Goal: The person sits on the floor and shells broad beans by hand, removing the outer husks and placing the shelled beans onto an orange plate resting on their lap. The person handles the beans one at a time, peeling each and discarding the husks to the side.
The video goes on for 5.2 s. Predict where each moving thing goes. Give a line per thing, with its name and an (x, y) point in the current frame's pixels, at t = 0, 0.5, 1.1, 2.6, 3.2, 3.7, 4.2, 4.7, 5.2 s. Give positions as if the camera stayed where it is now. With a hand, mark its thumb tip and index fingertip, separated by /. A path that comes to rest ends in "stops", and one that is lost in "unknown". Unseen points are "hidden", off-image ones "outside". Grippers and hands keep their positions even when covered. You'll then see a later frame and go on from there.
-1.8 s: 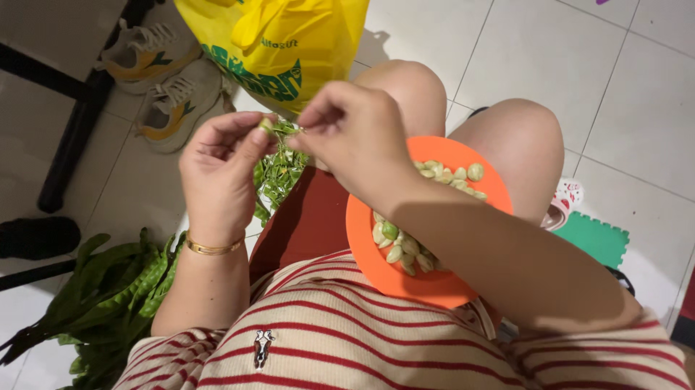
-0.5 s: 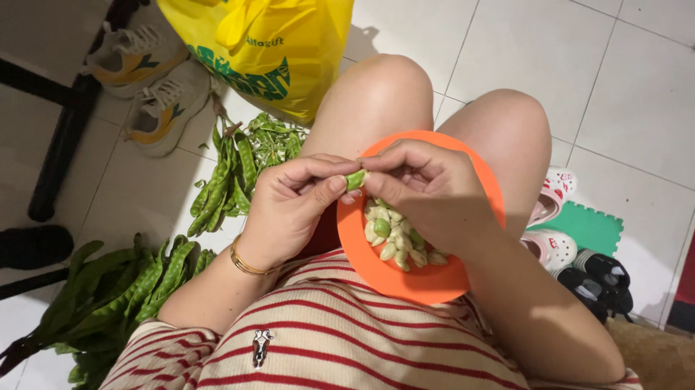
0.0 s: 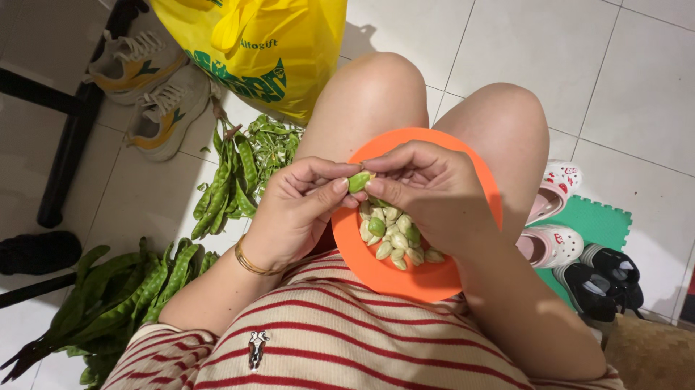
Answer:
broad bean: (359, 181) (364, 180) (362, 181) (384, 199) stops
yellowish bean husk: hidden hidden (371, 181) (391, 189) (312, 167) hidden hidden hidden hidden
left hand: (339, 186)/(350, 173) (350, 187)/(355, 176) (351, 187)/(364, 172) (373, 204)/(379, 170) (304, 162)/(298, 163) (241, 131)/(238, 123) (337, 203)/(344, 185) (355, 221)/(368, 206) (378, 240)/(386, 226)
right hand: (377, 183)/(371, 168) (380, 180)/(379, 174) (381, 183)/(375, 182) (407, 184)/(418, 152) (402, 170)/(403, 160) (409, 197)/(405, 183) (431, 250)/(432, 231) (415, 261)/(404, 232) (417, 256)/(416, 233)

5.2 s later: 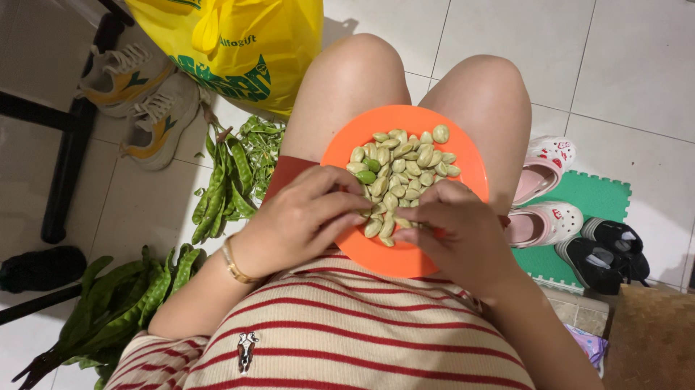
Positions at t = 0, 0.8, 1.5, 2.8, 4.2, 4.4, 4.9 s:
left hand: (360, 222)/(367, 207) (374, 248)/(371, 228) (375, 220)/(385, 187) (379, 216)/(388, 197) (375, 219)/(386, 198) (375, 220)/(386, 199) (364, 207)/(383, 189)
right hand: (404, 237)/(402, 213) (417, 206)/(413, 185) (415, 218)/(405, 199) (408, 215)/(402, 200) (407, 221)/(399, 208) (405, 216)/(403, 201) (416, 209)/(417, 204)

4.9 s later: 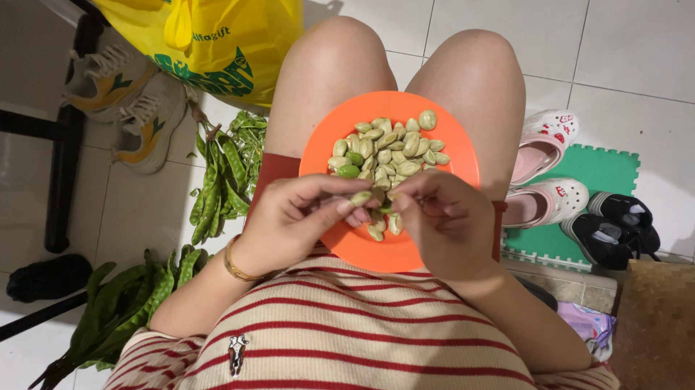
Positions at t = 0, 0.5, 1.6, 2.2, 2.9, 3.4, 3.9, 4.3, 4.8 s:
broad bean: (362, 198) (263, 151) (289, 172) (307, 182) (320, 179) (322, 187) (326, 179) stops
left hand: (346, 205)/(365, 185) (256, 164)/(260, 135) (278, 176)/(284, 167) (301, 194)/(295, 175) (319, 195)/(314, 164) (311, 196)/(308, 154) (320, 194)/(318, 164) (318, 183)/(318, 162) (322, 189)/(324, 167)
right hand: (401, 204)/(401, 198) (356, 151)/(363, 167) (300, 158)/(303, 155) (319, 184)/(318, 169) (337, 169)/(327, 165) (331, 177)/(324, 173) (340, 168)/(335, 170) (349, 162)/(341, 165) (346, 167)/(339, 172)

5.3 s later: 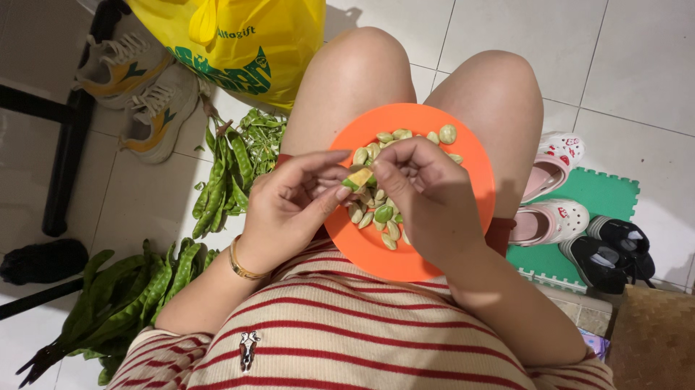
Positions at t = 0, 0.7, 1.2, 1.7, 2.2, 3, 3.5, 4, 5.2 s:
yellowish bean husk: hidden hidden hidden hidden hidden (378, 167) (391, 161) (390, 161) (358, 180)
left hand: (344, 190)/(343, 155) (350, 188)/(343, 176) (347, 186)/(340, 179) (349, 186)/(338, 179) (346, 189)/(344, 171) (350, 193)/(345, 166) (351, 192)/(352, 168) (359, 195)/(360, 173) (359, 189)/(346, 183)
right hand: (381, 168)/(377, 168) (367, 173)/(373, 172) (382, 165)/(384, 166) (365, 178)/(368, 172) (378, 169)/(373, 171) (398, 158)/(395, 159) (412, 152)/(407, 150) (394, 176)/(406, 160) (372, 186)/(363, 183)

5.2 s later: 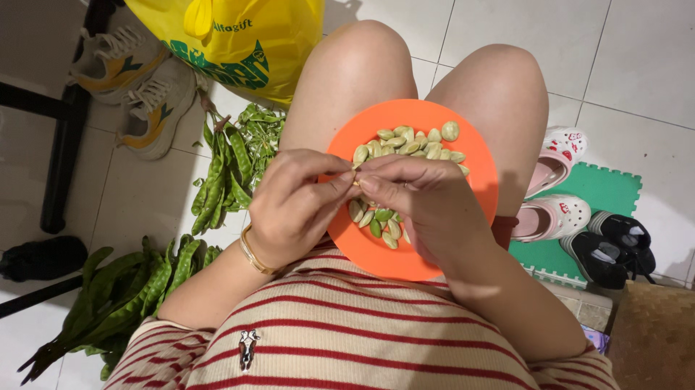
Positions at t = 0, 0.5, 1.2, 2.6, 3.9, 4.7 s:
yellowish bean husk: (356, 177) (340, 163) hidden hidden hidden hidden
left hand: (357, 186)/(345, 180) (334, 168)/(328, 162) (256, 128)/(249, 131) (333, 160)/(329, 152) (358, 160)/(366, 145) (393, 180)/(390, 149)
right hand: (371, 183)/(362, 180) (372, 186)/(348, 173) (422, 161)/(408, 147) (449, 158)/(444, 135) (441, 167)/(430, 148) (427, 187)/(437, 177)

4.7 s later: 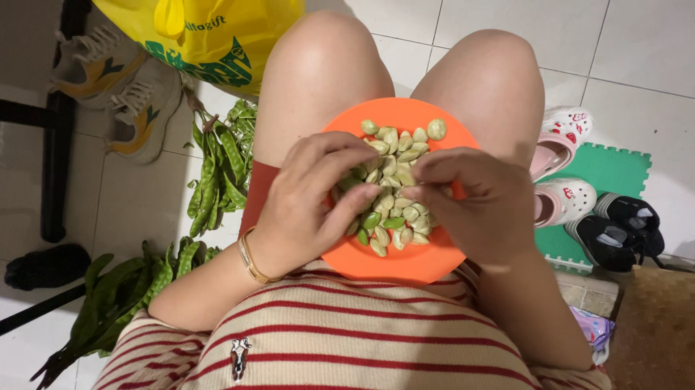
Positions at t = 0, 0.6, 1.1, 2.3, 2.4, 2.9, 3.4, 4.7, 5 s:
broad bean: hidden (380, 185) (380, 198) (374, 196) (374, 199) (372, 198) (371, 190) (366, 192) (362, 189)
left hand: (373, 189)/(368, 157) (368, 197)/(361, 188) (368, 210)/(360, 206) (360, 209)/(350, 208) (360, 210)/(350, 209) (357, 208)/(353, 207) (359, 203)/(352, 200) (351, 198)/(358, 182) (346, 193)/(358, 177)
right hand: (412, 192)/(421, 182) (406, 199)/(403, 187) (404, 207)/(406, 202) (402, 207)/(396, 192) (402, 206)/(399, 192) (399, 204)/(396, 194) (397, 199)/(390, 189) (390, 194)/(388, 191) (397, 190)/(397, 188)

